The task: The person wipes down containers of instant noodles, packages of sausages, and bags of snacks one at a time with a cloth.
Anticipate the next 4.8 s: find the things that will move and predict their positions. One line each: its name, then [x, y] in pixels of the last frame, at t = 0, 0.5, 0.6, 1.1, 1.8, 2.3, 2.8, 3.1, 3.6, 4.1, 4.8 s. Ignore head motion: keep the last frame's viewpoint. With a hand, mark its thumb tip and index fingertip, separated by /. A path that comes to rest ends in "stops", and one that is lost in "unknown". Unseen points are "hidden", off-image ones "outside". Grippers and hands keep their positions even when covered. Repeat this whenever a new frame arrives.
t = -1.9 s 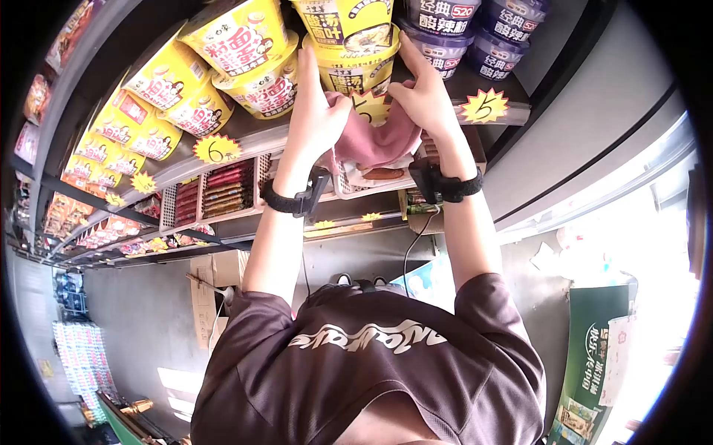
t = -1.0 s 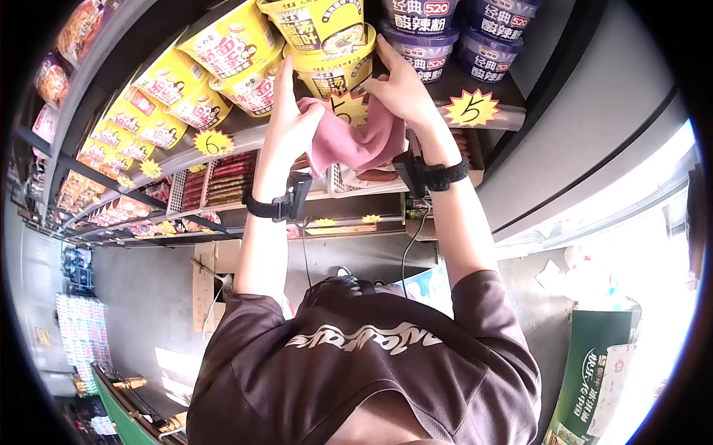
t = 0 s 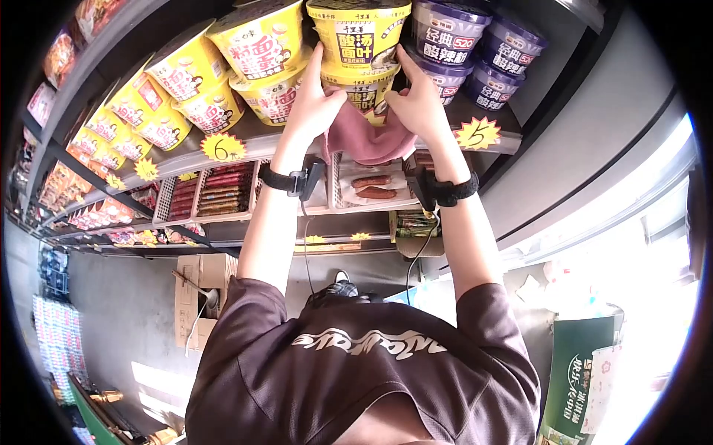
pink cloth: [370, 140] [400, 156] [418, 154] [438, 145] [440, 143] [445, 146] [494, 152] [490, 138] [498, 151] [496, 161] [487, 161]
stack of purple noodle cups: [502, 63] [502, 63] [502, 63] [502, 63] [502, 63] [502, 63] [506, 68] [499, 62] [512, 74] [513, 77] [508, 74]
left hand: [340, 88]/[320, 40] [368, 108]/[365, 60] [387, 109]/[385, 63] [428, 93]/[412, 43] [429, 92]/[415, 39] [432, 93]/[416, 42] [496, 111]/[491, 63] [500, 93]/[479, 48] [513, 117]/[494, 72] [502, 120]/[495, 69] [498, 122]/[491, 72]
right hand: [387, 91]/[402, 45] [433, 101]/[448, 62] [455, 99]/[475, 66] [453, 88]/[475, 60] [466, 93]/[485, 58] [468, 94]/[484, 65] [516, 96]/[538, 79] [508, 86]/[525, 71] [523, 102]/[537, 82] [522, 112]/[540, 89] [512, 110]/[536, 88]

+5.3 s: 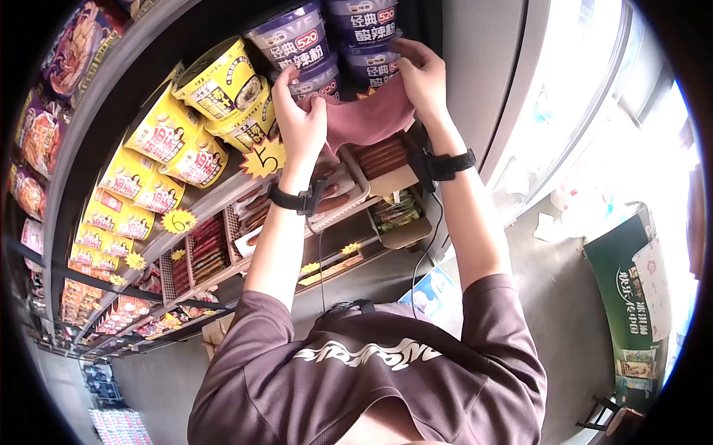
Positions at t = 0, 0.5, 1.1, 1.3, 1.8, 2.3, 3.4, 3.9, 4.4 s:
pink cloth: [368, 118] [345, 134] [260, 142] [230, 153] [196, 185] [200, 186] [196, 198] [181, 203] [165, 239]
left hand: [314, 94]/[292, 63] [311, 102]/[276, 73] [201, 150]/[199, 132] [206, 162]/[187, 154] [175, 178]/[169, 180] [179, 177]/[174, 178] [177, 185]/[173, 183] [157, 204]/[149, 204] [137, 214]/[129, 207]
right hand: [401, 56]/[396, 38] [337, 71]/[340, 43] [298, 96]/[292, 80] [260, 101]/[256, 94] [203, 142]/[191, 129] [213, 141]/[207, 112] [205, 161]/[203, 134] [202, 165]/[191, 159] [155, 206]/[149, 189]

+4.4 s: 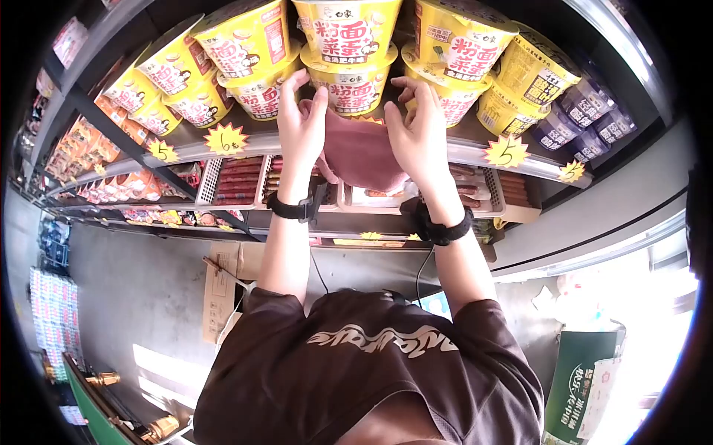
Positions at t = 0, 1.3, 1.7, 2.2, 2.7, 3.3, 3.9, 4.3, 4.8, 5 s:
pink cloth: [361, 151] [347, 156] [347, 151] [320, 144] [261, 149] [257, 150] [231, 150] [204, 152] [208, 155] [209, 155]
left hand: [323, 87]/[302, 68] [321, 121]/[308, 69] [316, 119]/[306, 69] [275, 122]/[260, 84] [232, 104]/[215, 70] [227, 109]/[214, 73] [204, 118]/[191, 81] [174, 114]/[156, 90] [179, 121]/[163, 93] [181, 123]/[164, 95]
right hand: [392, 105]/[400, 80] [371, 129]/[393, 76] [379, 129]/[394, 77] [357, 129]/[365, 82] [269, 101]/[289, 56] [277, 102]/[308, 58] [255, 113]/[273, 76] [191, 114]/[203, 72] [204, 115]/[219, 70] [207, 114]/[220, 71]

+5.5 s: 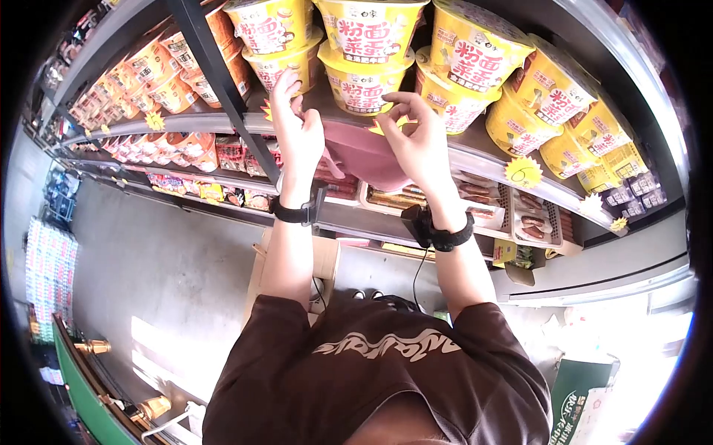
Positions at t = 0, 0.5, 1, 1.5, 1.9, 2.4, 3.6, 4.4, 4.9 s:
pink cloth: [363, 154] [308, 133] [284, 108] [276, 112] [286, 114] [288, 114] [285, 113] [338, 129] [352, 132]
stack of yellow noodle bowls with red lettering: [276, 42] [276, 42] [276, 38] [272, 44] [275, 48] [277, 58] [273, 39] [273, 49] [273, 49]
left hand: [306, 109]/[290, 68] [258, 97]/[243, 67] [261, 76]/[243, 51] [259, 82]/[237, 55] [261, 82]/[235, 52] [261, 82]/[243, 50] [254, 90]/[243, 53] [306, 100]/[303, 55] [328, 98]/[326, 52]
right hand: [381, 118]/[388, 100] [341, 125]/[343, 113] [290, 66]/[293, 60] [277, 72]/[279, 69] [300, 70]/[301, 68] [302, 65]/[306, 65] [309, 76]/[311, 67] [379, 88]/[384, 87] [383, 88]/[389, 86]

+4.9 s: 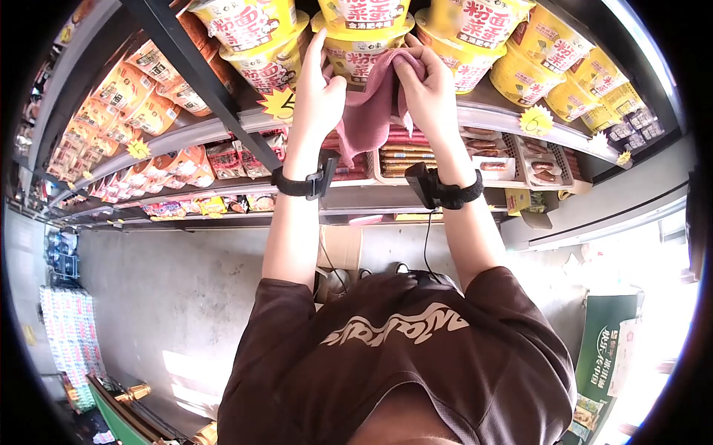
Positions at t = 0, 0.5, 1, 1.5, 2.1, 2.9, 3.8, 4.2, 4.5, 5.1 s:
pink cloth: [370, 107] [425, 143] [474, 126] [472, 137] [469, 132] [485, 142] [534, 143] [543, 151] [518, 200] [460, 162]
stack of yellow noodle bowls with red lettering: [539, 58] [539, 58] [539, 58] [539, 58] [539, 58] [539, 58] [536, 76] [551, 96] hidden hidden
left hand: [334, 75]/[322, 28] [363, 103]/[374, 75] [437, 98]/[437, 66] [450, 97]/[431, 50] [448, 85]/[428, 42] [456, 94]/[448, 57] [521, 89]/[504, 52] [528, 103]/[522, 82] [507, 205]/[510, 178] [435, 157]/[430, 155]
right hand: [397, 55]/[400, 52] [451, 125]/[459, 114] [500, 102]/[506, 84] [484, 98]/[498, 62] [481, 87]/[497, 56] [509, 102]/[521, 79] [558, 114]/[564, 83] [562, 123]/[568, 106] [522, 171]/[523, 164] [447, 173]/[448, 158]

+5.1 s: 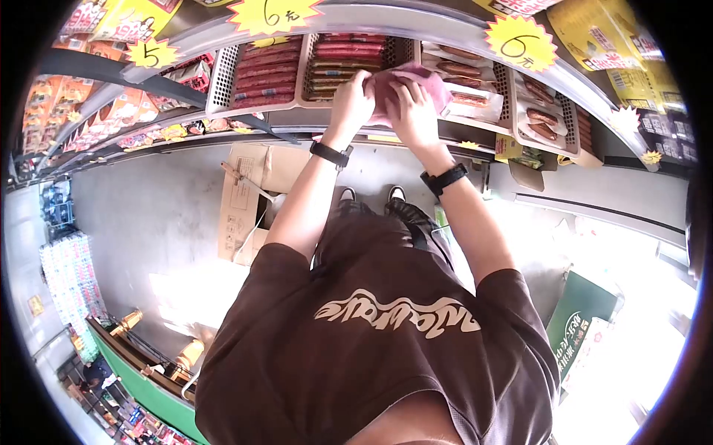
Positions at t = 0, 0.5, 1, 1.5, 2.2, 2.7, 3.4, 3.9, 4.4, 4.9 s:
pink cloth: [410, 87] [336, 67] [293, 81] [268, 85] [267, 95] [271, 87] [261, 106] [285, 120] [333, 84] [332, 62]
left hand: [373, 77]/[370, 75] [297, 76]/[297, 70] [263, 86]/[264, 84] [240, 87]/[242, 84] [243, 92]/[243, 88] [247, 93]/[252, 86] [238, 122]/[246, 111] [280, 120]/[278, 109] [322, 78]/[315, 57] [302, 69]/[301, 58]
right hand: [388, 99]/[392, 81] [302, 102]/[311, 69] [268, 111]/[273, 90] [247, 115]/[260, 96] [263, 116]/[283, 106] [259, 113]/[269, 101] [276, 120]/[265, 102] [302, 107]/[305, 94] [363, 79]/[373, 64] [309, 71]/[320, 46]

